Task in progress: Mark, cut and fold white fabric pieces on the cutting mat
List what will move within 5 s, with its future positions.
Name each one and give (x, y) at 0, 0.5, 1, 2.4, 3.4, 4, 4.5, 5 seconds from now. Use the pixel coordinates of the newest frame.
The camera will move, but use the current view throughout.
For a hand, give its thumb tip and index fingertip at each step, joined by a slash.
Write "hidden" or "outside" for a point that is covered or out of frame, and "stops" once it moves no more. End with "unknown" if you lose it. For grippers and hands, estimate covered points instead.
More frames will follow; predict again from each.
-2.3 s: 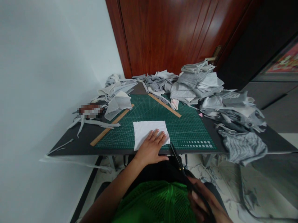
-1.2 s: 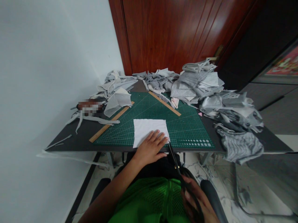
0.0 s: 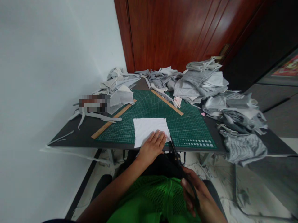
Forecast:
large black scissors: (181, 168) (181, 169) (181, 169) (181, 166) (179, 162) (179, 163) (179, 162) (177, 159)
left hand: (162, 153)/(166, 137) (162, 152)/(166, 137) (162, 151)/(166, 137) (167, 155)/(168, 138) (168, 156)/(165, 137) (168, 156)/(166, 138) (168, 155)/(166, 138) (166, 134)/(164, 129)
right hand: (182, 178)/(178, 168) (182, 180)/(179, 170) (184, 180)/(179, 170) (185, 174)/(182, 168) (178, 170)/(178, 162) (178, 171)/(178, 162) (182, 170)/(181, 164) (178, 164)/(178, 159)

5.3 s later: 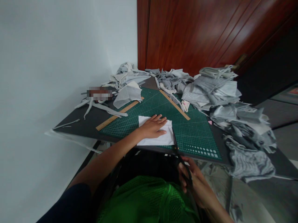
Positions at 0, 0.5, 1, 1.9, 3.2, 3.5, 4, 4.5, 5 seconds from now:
large black scissors: (180, 159) (179, 157) (179, 157) (179, 158) (177, 147) stops
left hand: (166, 132)/(167, 121) (167, 134)/(167, 122) (168, 134)/(168, 122) (168, 135)/(167, 122) (166, 131)/(169, 118) (166, 129)/(169, 114) (165, 128)/(164, 125) stops
right hand: (180, 164)/(180, 159) (179, 163)/(179, 158) (178, 163)/(178, 157) (178, 163)/(178, 157) (179, 151)/(178, 151) (178, 147)/(177, 149) (176, 151)/(176, 151) stops

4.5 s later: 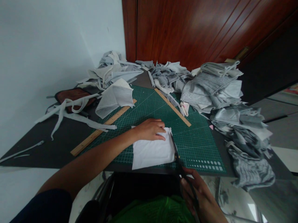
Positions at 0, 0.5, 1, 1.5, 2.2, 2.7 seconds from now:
large black scissors: (180, 167) (180, 167) (181, 166) (179, 160) stops
right hand: (184, 179)/(182, 171) (184, 179)/(183, 171) (185, 178)/(182, 173) (183, 168)/(181, 164) (181, 168)/(180, 164) (180, 169)/(179, 164)

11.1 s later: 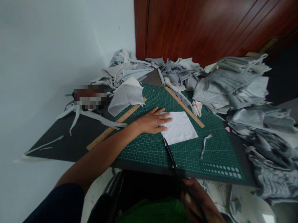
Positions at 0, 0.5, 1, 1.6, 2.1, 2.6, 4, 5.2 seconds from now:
large black scissors: hidden hidden (176, 168) (175, 167) (175, 168) (176, 169) (173, 164) (173, 160)

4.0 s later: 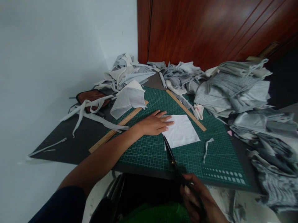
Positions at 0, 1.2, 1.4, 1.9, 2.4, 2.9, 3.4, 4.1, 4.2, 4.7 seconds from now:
left hand: (167, 130)/(173, 124) (165, 125)/(170, 121) (165, 125)/(170, 121) (166, 125)/(171, 121) (166, 125)/(170, 121) (165, 123)/(169, 119) (160, 133)/(168, 121) (161, 135)/(167, 125) (163, 138)/(164, 131) (163, 137)/(163, 135)
right hand: (185, 185)/(181, 179) (188, 178)/(182, 175) (189, 179)/(182, 175) (188, 179)/(181, 175) (186, 180)/(181, 176) (184, 182)/(181, 176) (186, 182)/(183, 178) (188, 181)/(183, 177) (187, 180)/(182, 178) (191, 185)/(184, 182)

